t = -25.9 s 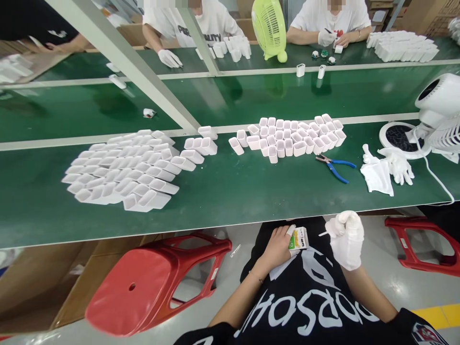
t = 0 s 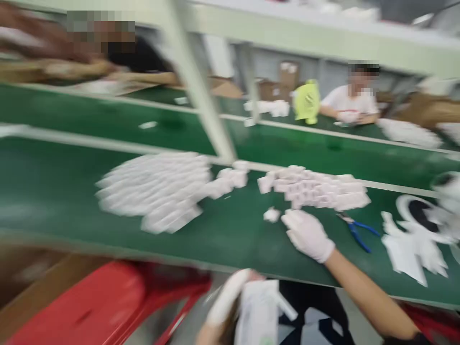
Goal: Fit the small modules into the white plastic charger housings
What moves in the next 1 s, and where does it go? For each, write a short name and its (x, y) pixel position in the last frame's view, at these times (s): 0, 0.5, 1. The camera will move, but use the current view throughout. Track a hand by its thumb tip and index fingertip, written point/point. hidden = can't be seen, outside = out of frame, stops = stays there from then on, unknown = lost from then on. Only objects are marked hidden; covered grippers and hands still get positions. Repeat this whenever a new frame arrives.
white drinking straw: hidden (146, 322) outside
right hand: (293, 233)/(287, 226) (248, 276)/(235, 261) (232, 263)/(214, 251)

